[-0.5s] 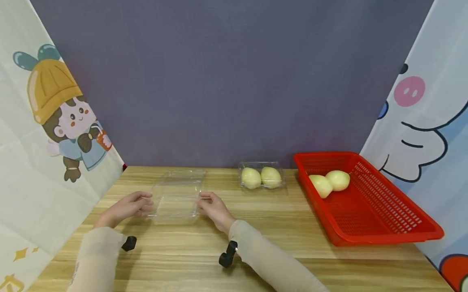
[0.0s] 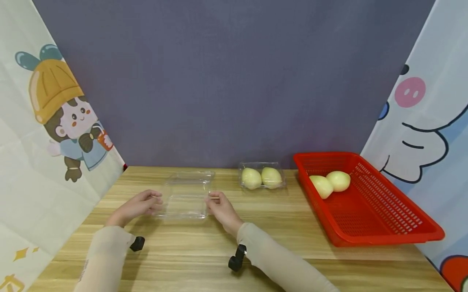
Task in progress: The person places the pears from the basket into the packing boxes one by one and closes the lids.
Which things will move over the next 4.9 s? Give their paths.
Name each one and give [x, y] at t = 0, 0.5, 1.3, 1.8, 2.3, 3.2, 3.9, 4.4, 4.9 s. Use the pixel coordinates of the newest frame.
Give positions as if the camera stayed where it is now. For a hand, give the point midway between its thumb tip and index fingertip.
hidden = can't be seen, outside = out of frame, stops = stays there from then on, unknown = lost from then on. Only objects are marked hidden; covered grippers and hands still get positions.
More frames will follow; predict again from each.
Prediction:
clear plastic clamshell box: [186, 197] [194, 198] [203, 198] [206, 198] [208, 198] stops
left hand: [160, 199] [167, 198] [177, 201] [181, 201] [184, 200] stops
right hand: [208, 199] [216, 200] [225, 202] [229, 202] [231, 203] [232, 203] [234, 202] [235, 200] [235, 198]

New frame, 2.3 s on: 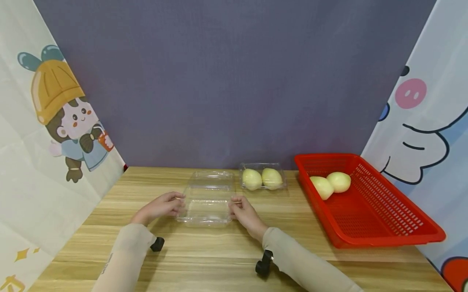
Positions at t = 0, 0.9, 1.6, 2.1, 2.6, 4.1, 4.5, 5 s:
right hand: [232, 204] [232, 204] [234, 203] [236, 201] [236, 199] [277, 184] [291, 176] [308, 170]

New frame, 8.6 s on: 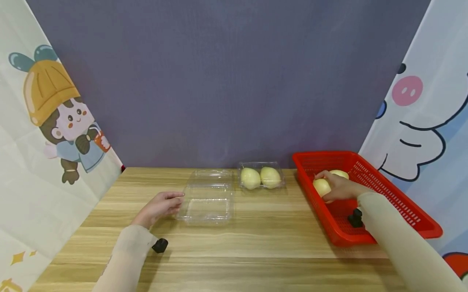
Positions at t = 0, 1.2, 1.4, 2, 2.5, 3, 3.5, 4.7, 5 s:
pale yellow pear: [323, 187] [321, 172] [319, 170] [305, 170] [292, 173] [274, 177] [256, 183] [223, 193] [217, 196]
right hand: [322, 192] [322, 176] [320, 173] [305, 174] [293, 177] [275, 180] [256, 186] [220, 197] [213, 200]

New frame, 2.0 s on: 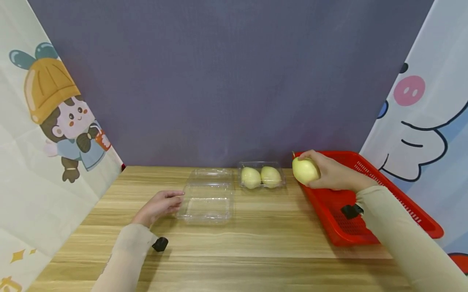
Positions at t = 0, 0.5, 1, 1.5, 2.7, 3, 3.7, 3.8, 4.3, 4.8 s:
pale yellow pear: [306, 170] [292, 173] [274, 177] [256, 182] [223, 192] [217, 195] [206, 199] [204, 199] [199, 200] [196, 201]
right hand: [306, 173] [293, 176] [276, 180] [256, 186] [220, 196] [214, 199] [202, 201] [200, 201] [195, 201] [191, 202]

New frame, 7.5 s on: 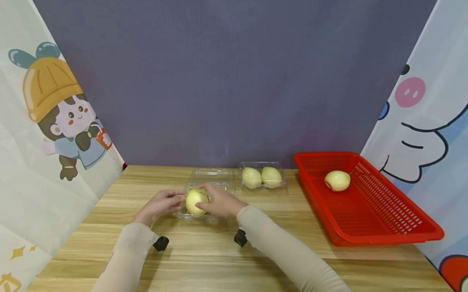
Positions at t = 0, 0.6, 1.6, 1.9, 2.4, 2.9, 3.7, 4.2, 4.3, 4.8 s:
right hand: [197, 197] [205, 195] [234, 185] [244, 181] [263, 173] [284, 163] [322, 170] [333, 175] [334, 176] [337, 177]

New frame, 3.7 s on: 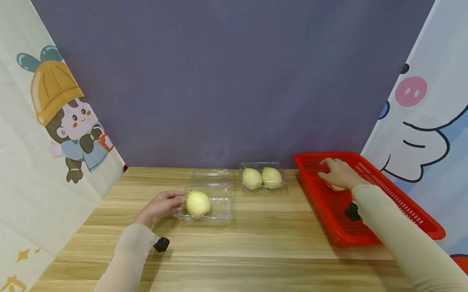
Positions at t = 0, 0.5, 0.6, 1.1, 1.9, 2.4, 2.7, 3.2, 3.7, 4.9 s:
pale yellow pear: [337, 185] [337, 185] [337, 185] [337, 180] [337, 184] [336, 187] [338, 190] [339, 192] [340, 191] [334, 175]
right hand: [323, 170] [333, 175] [335, 176] [338, 177] [333, 183] [331, 189] [332, 192] [332, 194] [334, 194] [329, 177]

